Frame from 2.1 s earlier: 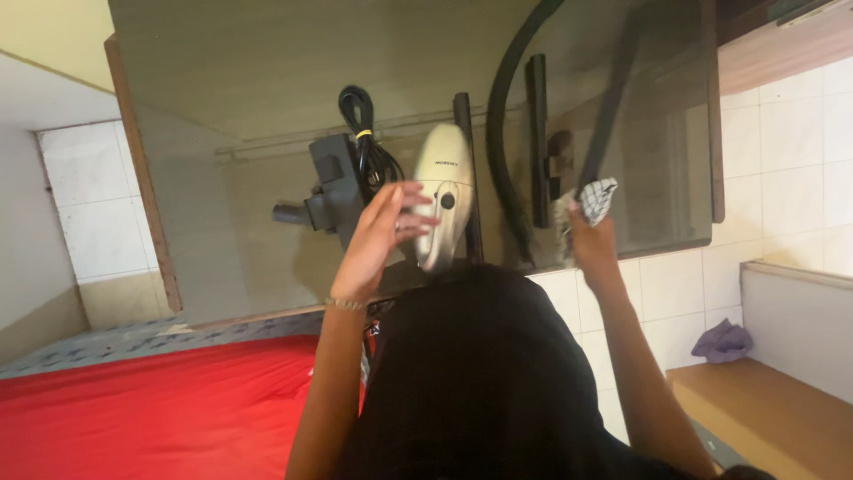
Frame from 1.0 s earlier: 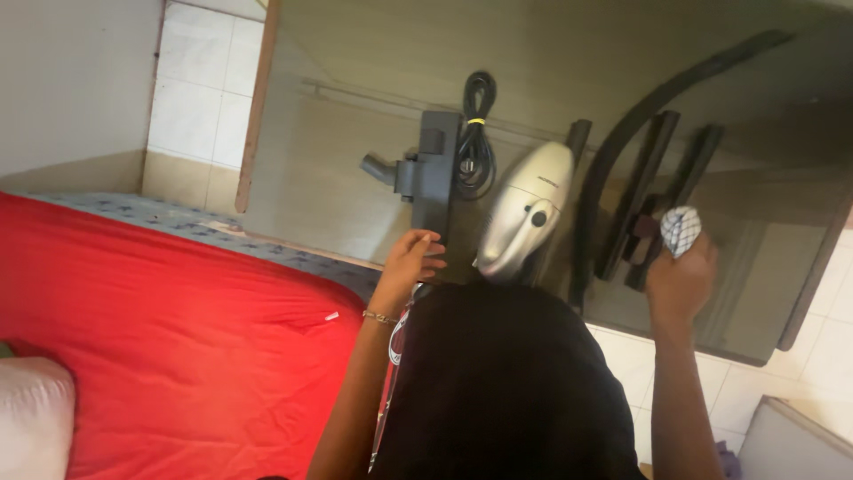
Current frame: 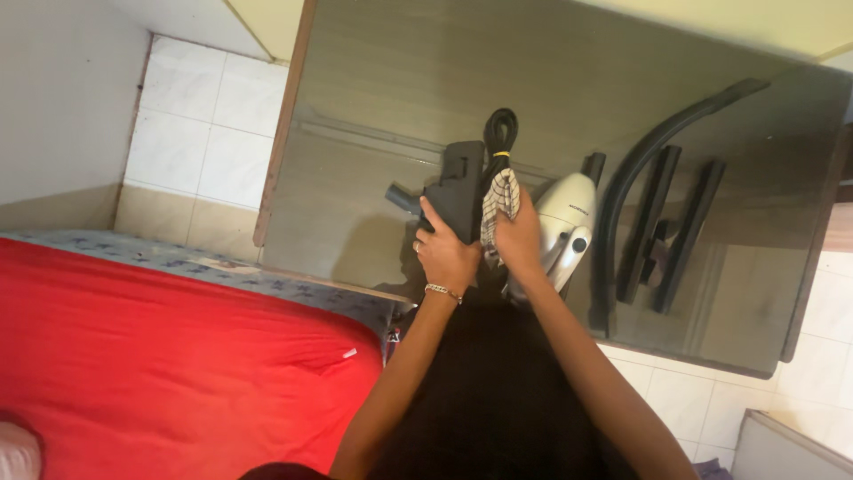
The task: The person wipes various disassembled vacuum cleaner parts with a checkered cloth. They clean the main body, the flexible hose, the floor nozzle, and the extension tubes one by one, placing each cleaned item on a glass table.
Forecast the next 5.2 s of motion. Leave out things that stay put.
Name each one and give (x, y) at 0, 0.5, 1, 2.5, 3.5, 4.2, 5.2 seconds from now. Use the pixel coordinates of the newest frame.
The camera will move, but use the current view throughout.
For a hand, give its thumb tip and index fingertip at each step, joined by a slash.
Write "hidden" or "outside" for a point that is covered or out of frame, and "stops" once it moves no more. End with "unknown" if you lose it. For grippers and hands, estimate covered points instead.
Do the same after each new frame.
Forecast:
checkered cloth: (498, 207) (449, 208) (544, 145) (515, 209) (520, 209) (537, 152) (497, 281)
black vacuum floor nozzle: (454, 200) (454, 196) (466, 224) (476, 231) (499, 278) (500, 238) (413, 174)
left hand: (475, 243)/(417, 201) (460, 242)/(435, 217) (466, 280)/(430, 252) (490, 278)/(459, 269) (469, 332)/(451, 277) (495, 292)/(462, 232) (402, 196)/(438, 190)
right hand: (501, 208)/(506, 183) (446, 229)/(439, 184) (537, 153)/(540, 149) (505, 225)/(499, 199) (510, 206)/(518, 228) (560, 135)/(515, 145) (511, 275)/(502, 265)

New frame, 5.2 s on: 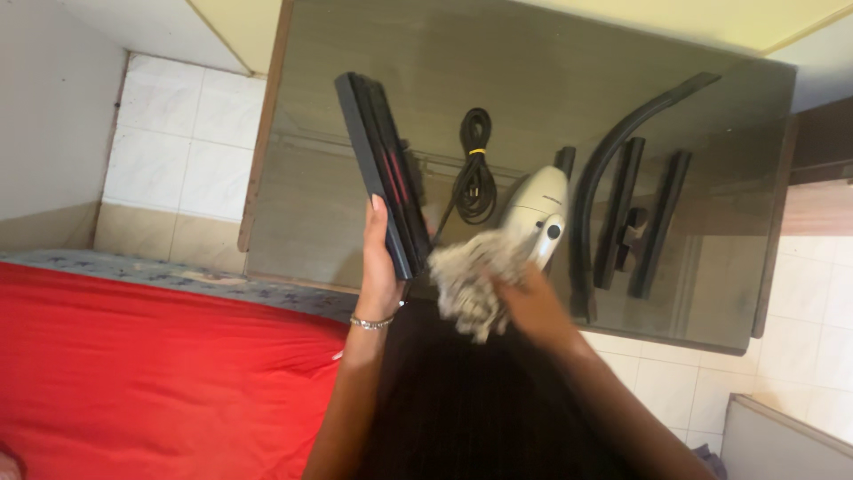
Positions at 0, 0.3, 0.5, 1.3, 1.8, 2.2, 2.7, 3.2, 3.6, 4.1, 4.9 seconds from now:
checkered cloth: (475, 277) (468, 202) (440, 252) (445, 219) (588, 153) (494, 173) (520, 227) (523, 201) (539, 164) (516, 152) (520, 179)
black vacuum floor nozzle: (386, 176) (423, 176) (407, 168) (416, 178) (429, 173) (450, 183) (390, 180) (436, 208) (440, 216) (466, 232) (459, 180)
left hand: (375, 198)/(411, 191) (401, 200)/(445, 191) (397, 203)/(440, 196) (414, 233)/(414, 204) (417, 202)/(400, 167) (435, 220)/(421, 183) (391, 209)/(376, 185) (416, 238)/(413, 201) (416, 254)/(410, 209) (429, 247)/(443, 233) (423, 201)/(458, 202)
right hand: (487, 270)/(479, 261) (479, 228)/(467, 175) (457, 282)/(430, 224) (454, 260)/(429, 199) (584, 164)/(578, 146) (492, 201)/(494, 156) (524, 232)/(516, 212) (512, 192)/(514, 173) (550, 155)/(529, 149) (501, 155)/(494, 126) (513, 188)/(502, 176)

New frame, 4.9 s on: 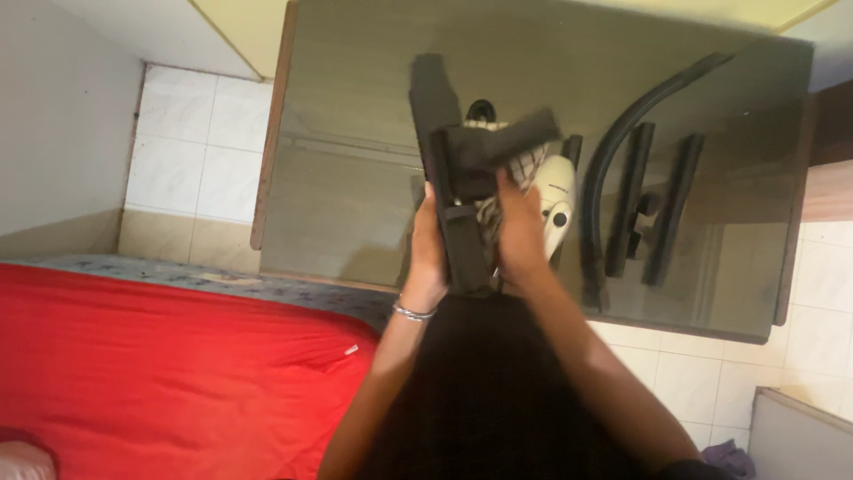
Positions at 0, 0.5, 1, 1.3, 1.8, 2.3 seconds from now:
checkered cloth: (516, 167) (453, 218) (529, 183) (497, 180) (463, 227) (551, 169)
black vacuum floor nozzle: (456, 171) (400, 133) (412, 153) (431, 150) (414, 151) (486, 183)
left hand: (421, 193)/(456, 192) (388, 173)/(414, 168) (413, 187)/(440, 179) (390, 185)/(421, 157) (422, 184)/(443, 174) (485, 228)/(490, 206)
right hand: (509, 175)/(498, 165) (460, 238)/(464, 176) (519, 192)/(512, 164) (472, 192)/(449, 186) (446, 262)/(454, 192) (537, 173)/(498, 162)

